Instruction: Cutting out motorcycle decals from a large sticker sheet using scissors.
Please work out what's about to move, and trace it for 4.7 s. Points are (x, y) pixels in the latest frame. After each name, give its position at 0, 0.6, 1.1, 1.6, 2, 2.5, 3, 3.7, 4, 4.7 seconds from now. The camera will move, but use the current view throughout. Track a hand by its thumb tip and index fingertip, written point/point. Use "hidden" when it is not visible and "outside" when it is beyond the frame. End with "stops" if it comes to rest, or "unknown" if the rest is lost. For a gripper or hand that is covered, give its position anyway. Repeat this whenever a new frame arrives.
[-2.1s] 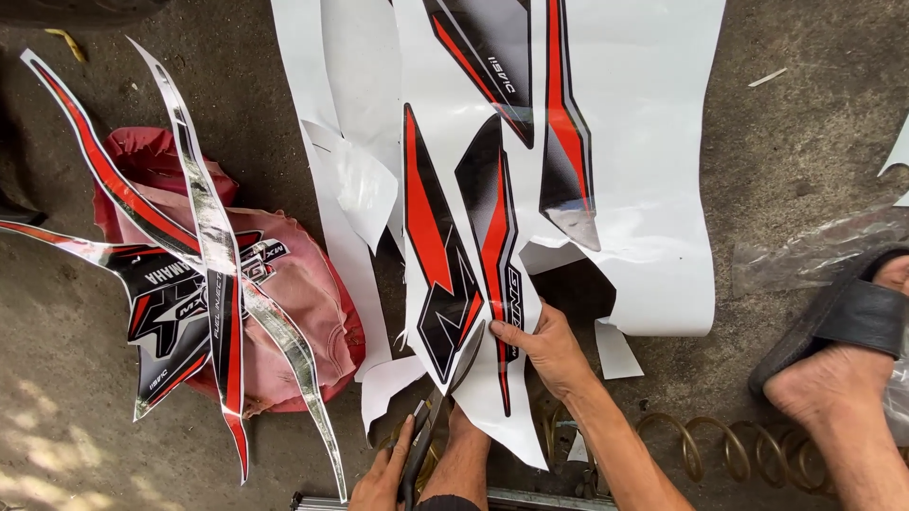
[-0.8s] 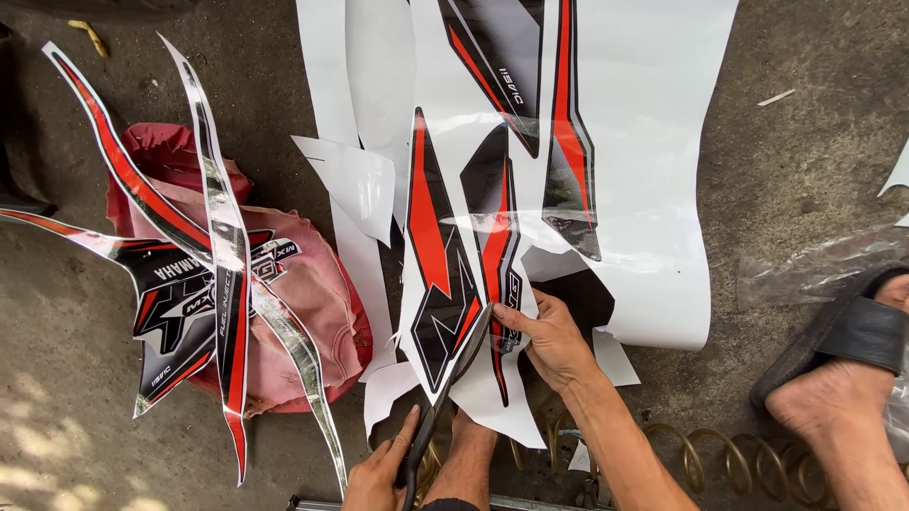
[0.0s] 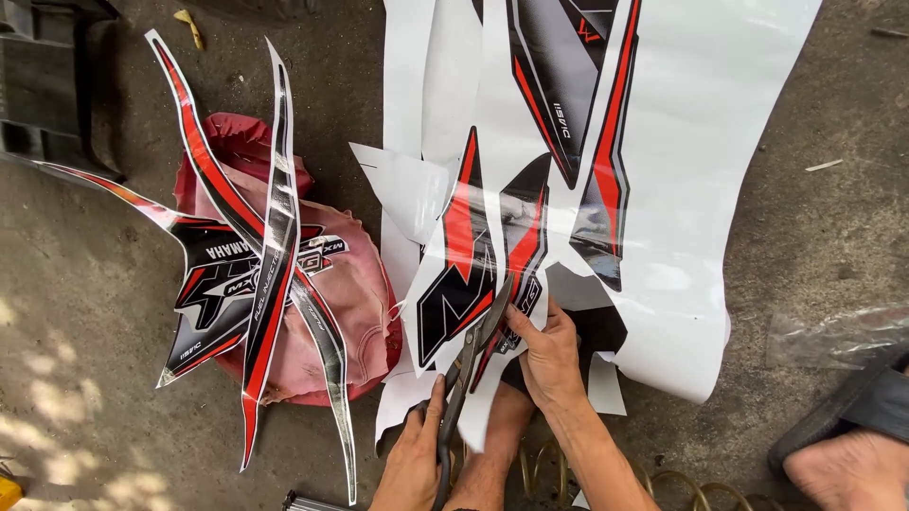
large metal scissors: (460, 380) (448, 382) (441, 381) (445, 381) (447, 378) (447, 376) (447, 364) (451, 347) (456, 336) (449, 316)
large white sticker sheet with printed decals: (618, 185) (612, 188) (603, 185) (607, 181) (594, 178) (593, 170) (598, 165) stops
pointed red and black decal with M logo: (459, 258) (448, 263) (427, 257) (421, 258) (422, 267) (417, 266) (416, 277) (418, 301) stops
left hand: (450, 444)/(438, 376) (416, 447)/(417, 388) (441, 436)/(423, 382) (445, 457)/(432, 391) (449, 446)/(434, 378) (450, 441)/(436, 377) (447, 424)/(439, 360) (455, 404)/(461, 384) (461, 392)/(463, 331) (454, 370)/(449, 299)
right hand: (507, 311)/(517, 286) (496, 321)/(497, 305) (474, 314)/(476, 296) (469, 283)/(474, 292) (465, 299)/(466, 292) (471, 274)/(482, 259) (472, 285)/(482, 265) (474, 303)/(487, 286) (474, 306)/(484, 292) (471, 309)/(479, 298)

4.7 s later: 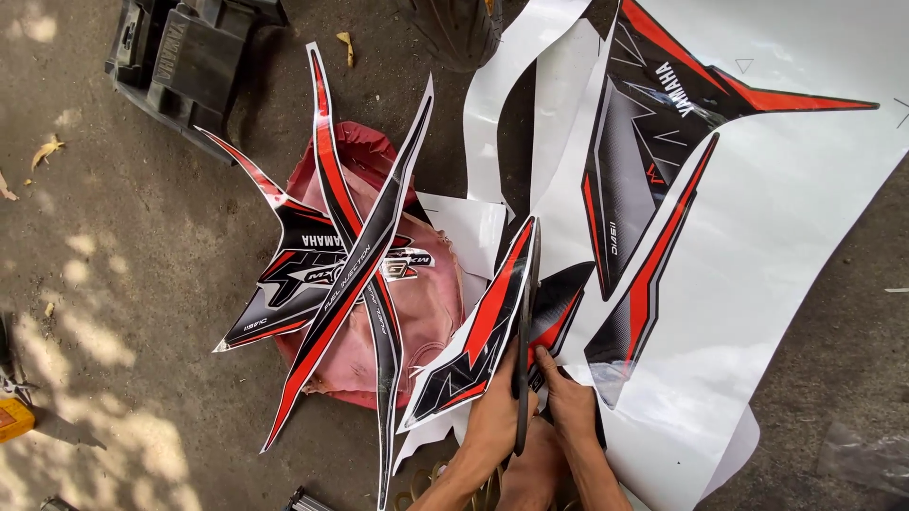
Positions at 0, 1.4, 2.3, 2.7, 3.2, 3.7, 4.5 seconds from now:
large metal scissors: (524, 348) (432, 422) (508, 435) (509, 434) (506, 434) (506, 431) (504, 441)
large white sticker sheet with printed decals: (689, 234) (814, 193) stops
pointed red and black decal with M logo: (483, 329) (521, 320) (632, 295) (629, 297) (621, 293) (612, 305) (620, 324)
left hand: (524, 400)/(523, 332) (429, 503)/(411, 442) (451, 495)/(472, 441) (474, 500)/(472, 436) (472, 494)/(475, 450) (567, 445)/(534, 404) (459, 485)/(468, 439)
right hand: (538, 347)/(544, 338) (529, 359)/(553, 338) (642, 365)/(651, 364) (636, 367)/(646, 363) (630, 367)/(640, 362) (614, 379)/(622, 371) (613, 358)/(614, 357)

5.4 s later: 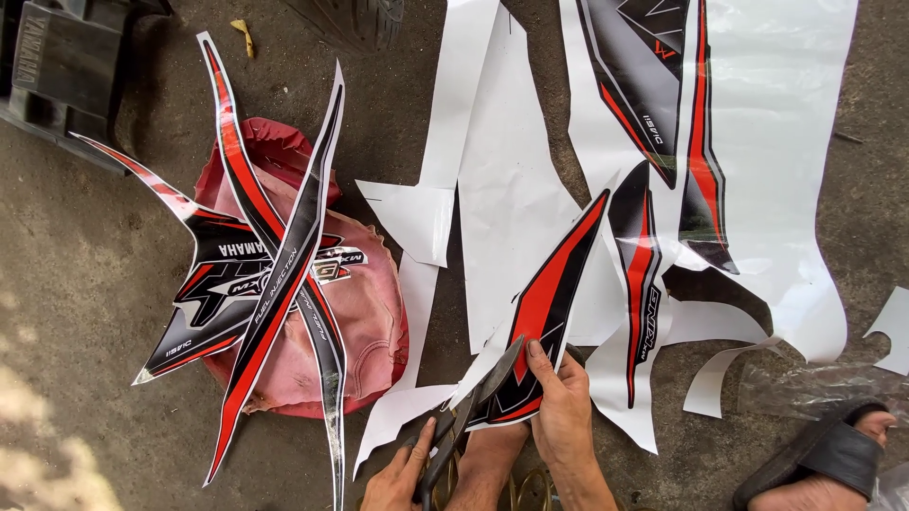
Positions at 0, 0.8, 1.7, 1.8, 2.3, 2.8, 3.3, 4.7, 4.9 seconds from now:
large metal scissors: (457, 419) (461, 398) (468, 397) (468, 396) (446, 370) (450, 387) (478, 383) stops
pointed red and black decal with M logo: (543, 315) (546, 319) (541, 329) (539, 331) (656, 301) (721, 265) (655, 269) (609, 279) (607, 281)
left hand: (432, 483)/(427, 417) (435, 474)/(432, 406) (438, 470)/(442, 416) (454, 466)/(448, 410) (430, 451)/(426, 391) (427, 458)/(424, 409) (445, 455)/(443, 389) (453, 463)/(453, 396) (453, 464)/(452, 399)
right hand: (533, 345)/(522, 336) (511, 356)/(509, 336) (505, 368)/(517, 399) (513, 365)/(510, 383) (626, 348)/(639, 313) (654, 322)/(683, 289) (587, 302)/(582, 345) (542, 343)/(539, 328) (541, 344)/(536, 331)

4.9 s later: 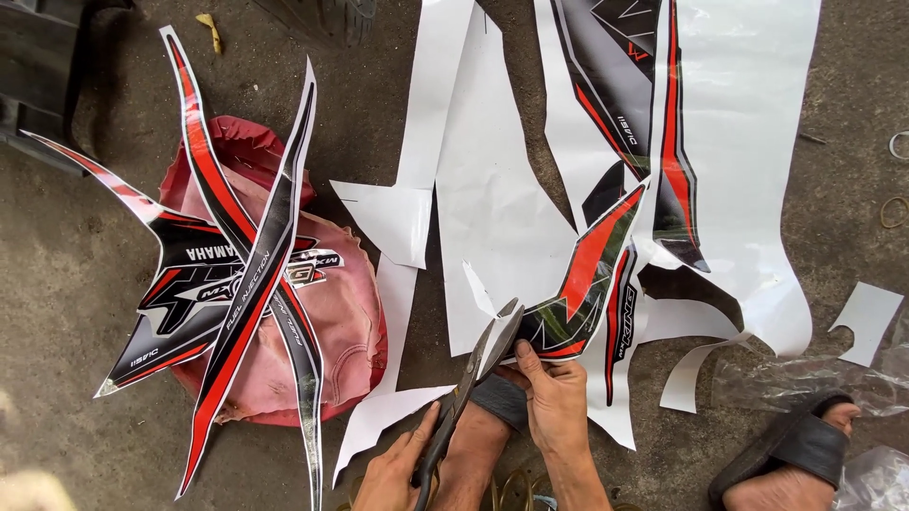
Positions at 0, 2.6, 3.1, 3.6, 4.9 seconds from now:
large metal scissors: (462, 392) hidden hidden outside outside
large white sticker sheet with printed decals: (677, 153) (715, 179) (681, 206) (600, 316) (538, 335)
pointed red and black decal with M logo: (585, 281) (240, 242) stops
right hand: (521, 346)/(516, 333) (537, 368)/(537, 341) (466, 385)/(497, 398) (441, 467)/(438, 434) (437, 476)/(433, 444)

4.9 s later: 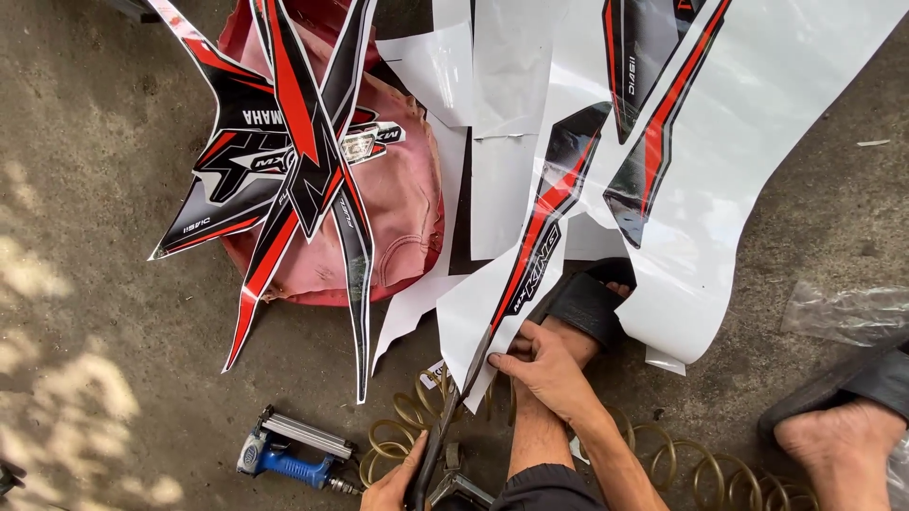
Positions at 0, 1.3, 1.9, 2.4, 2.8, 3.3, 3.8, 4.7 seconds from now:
large metal scissors: (449, 412) (460, 389) (461, 395) (456, 395) (458, 390) (461, 388) (463, 384) (469, 382)
large white sticker sheet with printed decals: (675, 135) (668, 143) (669, 141) (664, 146) (658, 149) (662, 147) (642, 160) (632, 163)
left hand: (427, 489)/(422, 427) (442, 474)/(432, 413) (448, 470)/(430, 424) (447, 465)/(435, 403) (446, 463)/(434, 398) (447, 467)/(438, 408) (454, 460)/(442, 395) (464, 447)/(457, 383)
right hand: (490, 357)/(486, 329) (498, 328)/(495, 326) (502, 314)/(500, 305) (497, 321)/(496, 313) (497, 315)/(498, 318) (505, 291)/(505, 287) (494, 313)/(495, 317) (502, 300)/(508, 287)

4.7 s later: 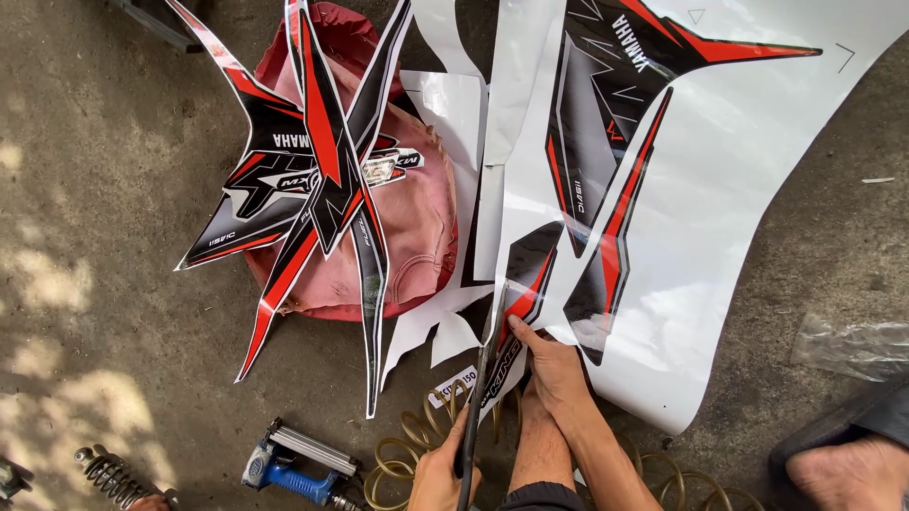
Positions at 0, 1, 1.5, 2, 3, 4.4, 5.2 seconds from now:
large metal scissors: (476, 400) (488, 374) (491, 357) (490, 312) (527, 365) (528, 359) (554, 353)
large white sticker sheet with printed decals: (639, 192) (633, 185) (628, 180) (663, 157) (686, 150) (679, 144) (673, 151)
left hand: (470, 466)/(464, 401) (488, 440)/(476, 368) (491, 421)/(483, 356) (485, 394)/(505, 358) (500, 417)/(515, 353) (592, 356)/(584, 350) (535, 401)/(544, 341)
right hand: (511, 320)/(517, 307) (506, 327)/(510, 317) (505, 326)/(509, 321) (570, 293)/(589, 253) (647, 357)/(633, 368) (652, 354)/(632, 362) (652, 365)/(637, 364)

